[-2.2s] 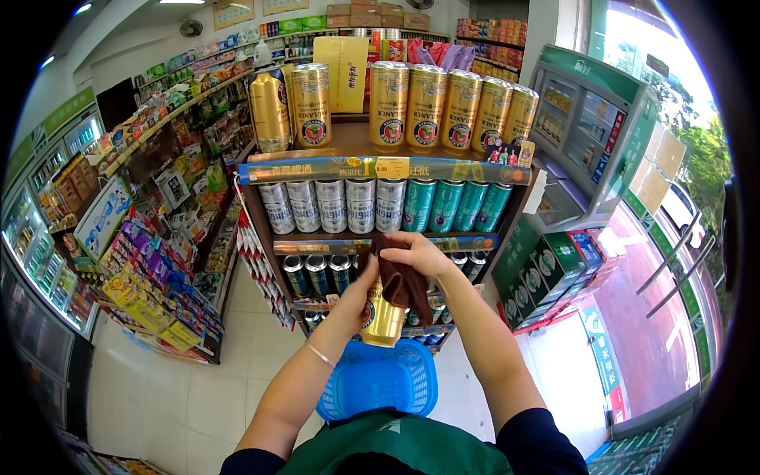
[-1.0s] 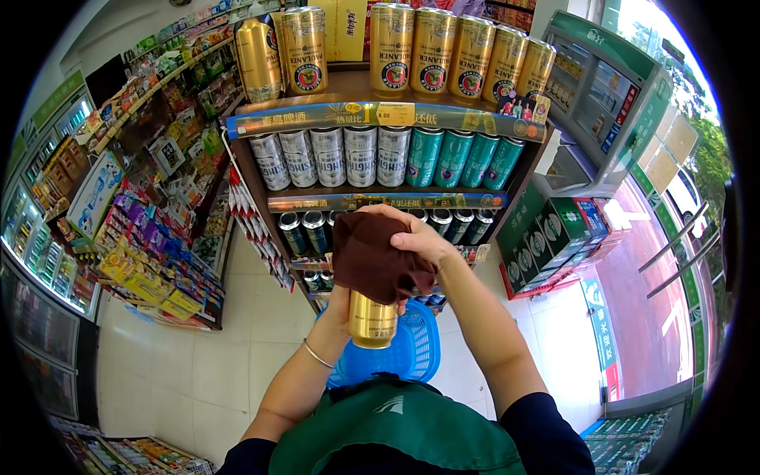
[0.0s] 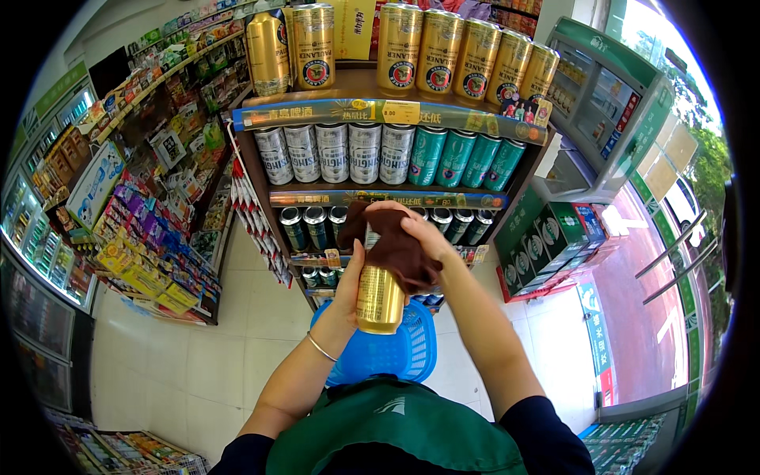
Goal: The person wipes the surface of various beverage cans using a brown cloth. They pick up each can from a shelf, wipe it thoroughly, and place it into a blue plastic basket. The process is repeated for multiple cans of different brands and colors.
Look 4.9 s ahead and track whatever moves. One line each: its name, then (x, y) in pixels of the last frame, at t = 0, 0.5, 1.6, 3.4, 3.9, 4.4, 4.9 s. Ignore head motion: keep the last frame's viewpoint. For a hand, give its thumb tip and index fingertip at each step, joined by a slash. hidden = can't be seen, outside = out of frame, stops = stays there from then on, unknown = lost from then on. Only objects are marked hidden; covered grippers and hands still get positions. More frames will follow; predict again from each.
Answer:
brown cloth: (397, 247) (392, 263) (410, 347) (407, 151) (471, 145) (348, 166) (397, 164)
gold beer can: (380, 289) (382, 293) (362, 330) (371, 338) stops
gold beer can: (399, 49) (399, 49) hidden (393, 49) (366, 40) (384, 229) (382, 236)
left hand: (353, 239)/(404, 253) (366, 252)/(391, 257) (375, 331)/(360, 314) (412, 52)/(382, 35) (388, 53)/(368, 39) (353, 191)/(380, 184) (358, 210)/(401, 214)
right hand: (396, 222)/(376, 212) (394, 231)/(393, 222) (414, 333)/(413, 332) (436, 130)/(410, 123) (465, 162)/(469, 132) (344, 178)/(338, 156) (405, 163)/(402, 156)

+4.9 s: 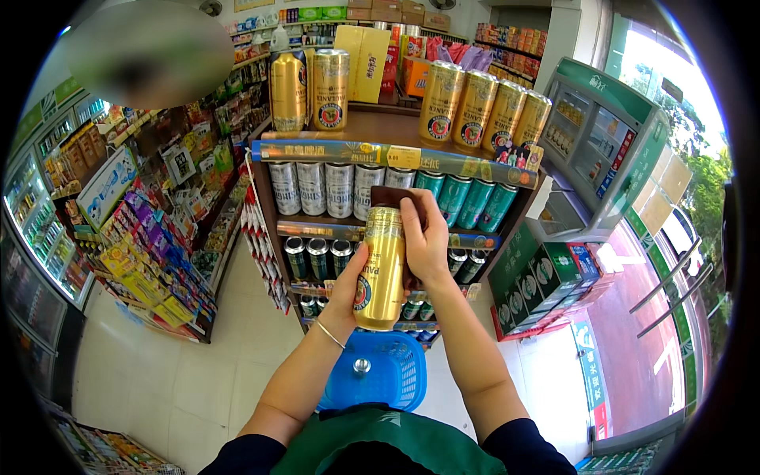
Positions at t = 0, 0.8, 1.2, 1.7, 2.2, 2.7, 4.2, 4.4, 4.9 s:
brown cloth: (398, 204) (410, 249) (348, 276) (413, 244) (399, 272) (357, 269) (408, 388) (410, 385) (406, 360)
gold beer can: (380, 268) (388, 275) (365, 250) (385, 282) (379, 300) (369, 270) (376, 369) (376, 371) (378, 362)
left hand: (360, 243)/(398, 250) (369, 254)/(398, 266) (346, 246)/(383, 252) (359, 257)/(402, 265) (370, 272)/(394, 283) (352, 256)/(380, 261) (379, 377)/(374, 359) (378, 378)/(374, 360) (385, 366)/(376, 348)
right hand: (405, 204)/(402, 197) (407, 237)/(394, 229) (358, 308)/(347, 275) (406, 240)/(401, 215) (397, 250)/(394, 240) (372, 305)/(360, 279) (415, 376)/(413, 376) (416, 374)/(413, 375) (417, 347)/(412, 345)

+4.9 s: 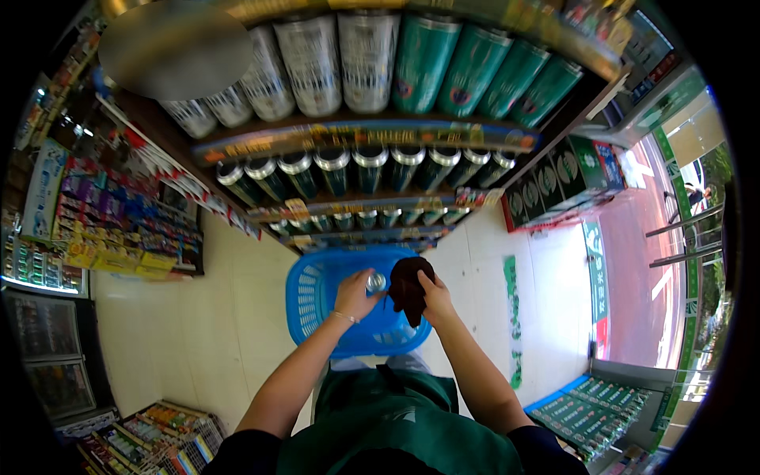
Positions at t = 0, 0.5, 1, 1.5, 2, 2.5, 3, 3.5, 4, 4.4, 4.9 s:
brown cloth: (408, 287) (474, 90) (524, 133) (538, 101) (335, 169) (309, 194) (378, 203) (364, 262) (395, 211) (383, 252) (390, 283)
gold beer can: outside outside outside (353, 125) (347, 211) (352, 254) (352, 261) (384, 282) (372, 254) (323, 218) (354, 272)
left hand: (384, 293)/(371, 269) outside outside (402, 160)/(349, 83) (413, 245)/(344, 155) (386, 260)/(354, 197) (281, 214)/(361, 193) (335, 215)/(388, 208) (339, 218)/(379, 206) (320, 232)/(319, 202) (368, 293)/(335, 238)
right hand: (422, 270)/(415, 264) (527, 72)/(496, 40) (577, 123)/(551, 84) (535, 132)/(540, 61) (351, 201)/(363, 157) (307, 248)/(305, 211) (376, 229)/(352, 143) (332, 215)/(310, 164) (371, 191)/(378, 140) (382, 249)/(368, 219) (396, 247)/(375, 246)

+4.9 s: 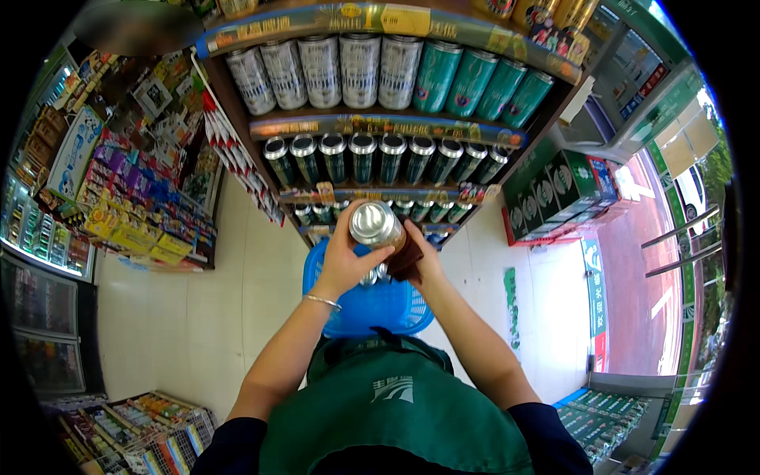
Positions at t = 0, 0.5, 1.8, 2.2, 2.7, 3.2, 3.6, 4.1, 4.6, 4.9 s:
brown cloth: (404, 254) (394, 256) (404, 200) (455, 61) (531, 55) (573, 57) (389, 114) (355, 224) (401, 165) (396, 163)
gold beer can: (378, 229) (343, 263) (349, 274) stops
gold beer can: outside outside outside outside outside (479, 18) (399, 202) (374, 172) (397, 232) (392, 223)
left hand: (388, 249)/(364, 202) (357, 274)/(335, 248) (364, 205)/(353, 182) (451, 15)/outside outside (501, 54)/(461, 4) (427, 183)/(392, 122) (335, 156)/(387, 156) (366, 176)/(420, 194) (372, 179)/(401, 190)
right hand: (410, 221)/(391, 223) (386, 254)/(400, 247) (426, 187)/(410, 178) (489, 46)/(463, 30) (566, 51)/(548, 33) (584, 75)/(566, 44) (394, 145)/(406, 85) (379, 245)/(371, 199) (420, 173)/(385, 139) (389, 167)/(395, 146)

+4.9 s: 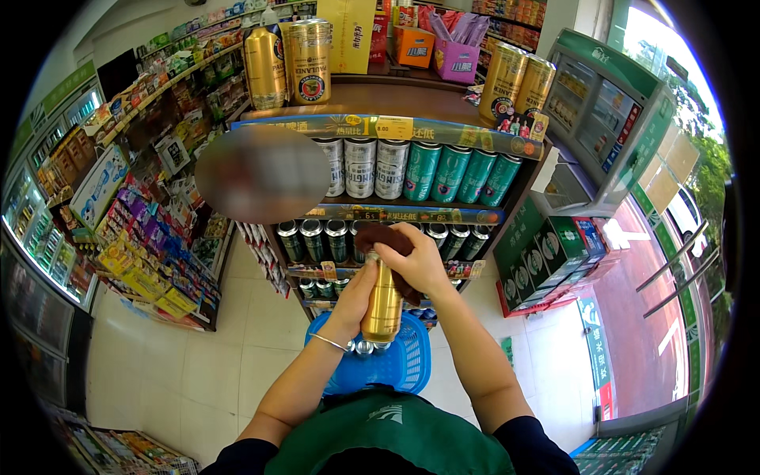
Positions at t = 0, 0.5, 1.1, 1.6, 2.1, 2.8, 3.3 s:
brown cloth: (387, 247) (362, 289) (395, 342) (404, 334) (413, 358) (411, 363) (428, 312)
gold beer can: (382, 294) (356, 248) (395, 294) (375, 319) (346, 362) stops
left hand: (368, 259)/(392, 269) (330, 237)/(386, 248) (409, 317)/(386, 268) (383, 337)/(367, 305) (351, 373)/(341, 351) (360, 377)/(344, 357) (387, 311)/(380, 294)
right hand: (381, 250)/(387, 232) (363, 326)/(358, 292) (409, 293)/(390, 290) (407, 316)/(404, 316) (417, 343)/(414, 344) (421, 348)/(415, 347) (461, 299)/(433, 291)

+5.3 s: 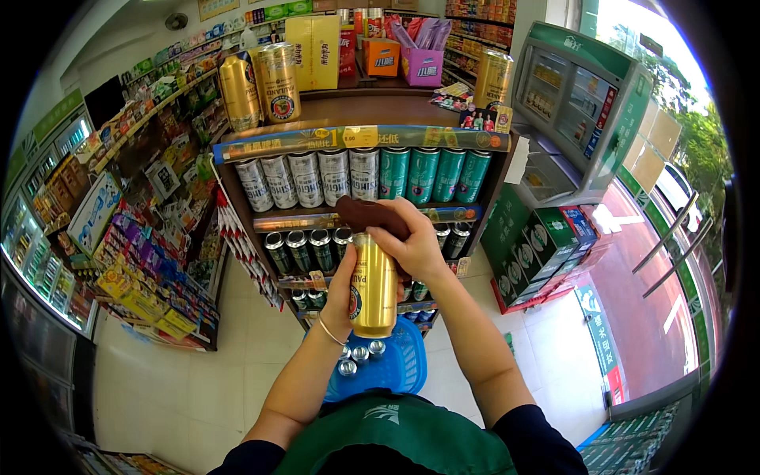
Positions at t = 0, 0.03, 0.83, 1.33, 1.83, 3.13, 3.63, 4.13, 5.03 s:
brown cloth: (372, 216) (374, 218) (372, 228) (345, 234) (369, 318) (391, 343) (418, 342) (416, 368) (453, 270)
gold beer can: (373, 285) (372, 286) (364, 285) (353, 284) (345, 262) (368, 309) (372, 342) (374, 373) (386, 333)
left hand: (344, 243)/(393, 257) (346, 246)/(393, 259) (347, 250)/(387, 266) (323, 252)/(352, 243) (364, 282)/(341, 258) (385, 329)/(367, 291) (375, 356)/(369, 332) (372, 382)/(380, 366) (422, 259)/(422, 221)
right hand: (373, 230)/(373, 204) (373, 229)/(377, 206) (385, 242)/(362, 219) (347, 249)/(346, 214) (376, 285)/(366, 282) (398, 304)/(382, 304) (421, 327)/(421, 326) (418, 358)/(417, 360) (474, 255)/(460, 246)

